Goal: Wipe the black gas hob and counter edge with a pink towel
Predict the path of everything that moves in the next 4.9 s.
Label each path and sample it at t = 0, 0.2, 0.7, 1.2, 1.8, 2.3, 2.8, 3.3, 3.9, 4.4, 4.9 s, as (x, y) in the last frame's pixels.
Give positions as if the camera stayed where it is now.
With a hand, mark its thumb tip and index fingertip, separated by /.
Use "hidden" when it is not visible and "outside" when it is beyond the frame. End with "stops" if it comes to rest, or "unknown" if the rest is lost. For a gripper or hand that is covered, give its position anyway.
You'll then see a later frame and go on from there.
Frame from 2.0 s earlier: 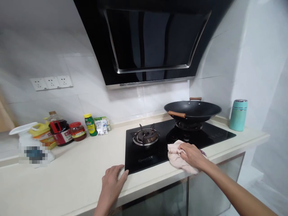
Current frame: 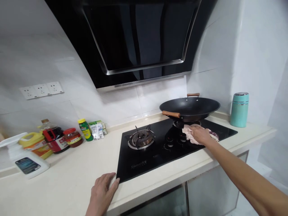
pink towel with purple band: (198, 134) (201, 140) (206, 139) (194, 156) (187, 162) (188, 166) (201, 162) (176, 177) (171, 175) (174, 174) (171, 180)
left hand: (117, 179)/(116, 176) (117, 179)/(116, 176) (117, 179)/(116, 175) (144, 175)/(142, 167) (154, 173)/(154, 166) (156, 171)/(154, 165) (156, 171)/(154, 166) (156, 171)/(155, 166) (159, 182)/(156, 169) (183, 187)/(175, 161) (169, 180)/(171, 169)
right hand: (192, 131)/(190, 128) (197, 137)/(196, 136) (201, 136)/(202, 136) (189, 151)/(188, 150) (187, 157)/(184, 156) (183, 161)/(181, 160) (198, 159)/(196, 158) (168, 173)/(168, 173) (163, 170)/(161, 170) (188, 148)/(188, 153) (187, 152)/(186, 150)

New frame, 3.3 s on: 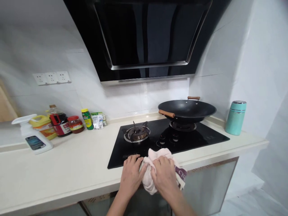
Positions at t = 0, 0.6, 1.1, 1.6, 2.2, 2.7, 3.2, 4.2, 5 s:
pink towel with purple band: (161, 171) (157, 168) (160, 168) (156, 173) (131, 180) (132, 177) (132, 177) (159, 175) (103, 193)
left hand: (145, 163)/(144, 159) (145, 172)/(145, 160) (167, 180)/(163, 157) (155, 173)/(158, 163) (128, 173)/(132, 167) (122, 162)/(121, 154) (126, 172)/(131, 166) (169, 186)/(166, 166) (100, 193)/(101, 180)
right hand: (155, 166)/(155, 166) (150, 163)/(149, 163) (178, 147)/(178, 153) (177, 151)/(176, 149) stops

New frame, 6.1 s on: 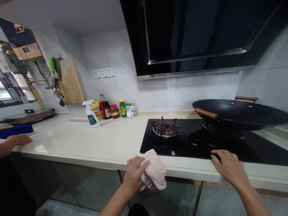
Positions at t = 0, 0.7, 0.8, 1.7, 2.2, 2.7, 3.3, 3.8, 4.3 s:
pink towel with purple band: (151, 170) (151, 172) (158, 172) (114, 166) (128, 154) (144, 156) (182, 163) (145, 152) (141, 148)
left hand: (146, 170)/(149, 163) (147, 171)/(148, 162) (157, 172)/(155, 163) (109, 158)/(110, 153) (127, 146)/(128, 142) (141, 148)/(144, 144) (186, 158)/(185, 152) (141, 145)/(142, 142) (140, 142)/(139, 138)

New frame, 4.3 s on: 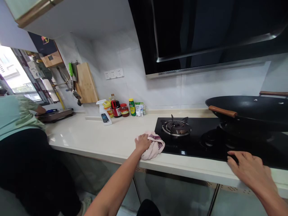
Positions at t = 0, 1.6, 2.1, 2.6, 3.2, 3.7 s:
pink towel with purple band: (151, 146) (146, 136) (133, 143) (143, 154) (122, 148) (129, 157)
left hand: (150, 139)/(149, 136) (144, 131)/(143, 129) (132, 139)/(130, 135) (143, 149)/(142, 142) (119, 143)/(117, 141) (123, 157)/(121, 151)
right hand: (230, 157)/(229, 153) (180, 154)/(177, 151) stops

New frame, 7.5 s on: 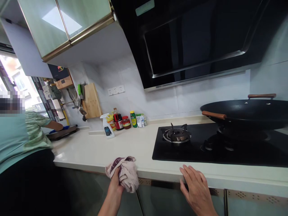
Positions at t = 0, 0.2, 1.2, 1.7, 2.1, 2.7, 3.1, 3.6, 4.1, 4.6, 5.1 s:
pink towel with purple band: (124, 173) (127, 172) (153, 171) (152, 181) (143, 177) (197, 180) (158, 174) (158, 172) (187, 175) (162, 172) (210, 176)
left hand: (123, 166)/(125, 164) (127, 164)/(129, 163) (158, 167)/(162, 170) (132, 173)/(130, 178) (133, 153)/(134, 154) (135, 154)/(135, 155) (136, 154)/(136, 155) (134, 150)/(133, 152) stops
right hand: (184, 180)/(180, 169) (184, 180)/(180, 169) (164, 182)/(159, 173) (157, 180)/(152, 169) (148, 178)/(143, 164) (208, 179)/(203, 166) (156, 177)/(157, 160) (169, 178)/(165, 162) (191, 180)/(190, 162) (170, 179)/(166, 162) (224, 176)/(212, 164)

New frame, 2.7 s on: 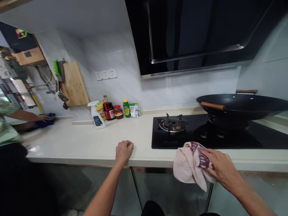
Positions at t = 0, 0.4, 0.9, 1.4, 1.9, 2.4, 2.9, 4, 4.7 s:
pink towel with purple band: (193, 164) (157, 162) (158, 160) (186, 161) (162, 160) (207, 160) (203, 143) (153, 151) (144, 150)
right hand: (203, 162)/(199, 152) (155, 165)/(155, 149) (169, 165)/(165, 151) (189, 164)/(188, 149) (170, 166)/(166, 151) (220, 159)/(209, 150) (202, 143)/(203, 134) (151, 146)/(150, 141) (143, 144)/(143, 138)

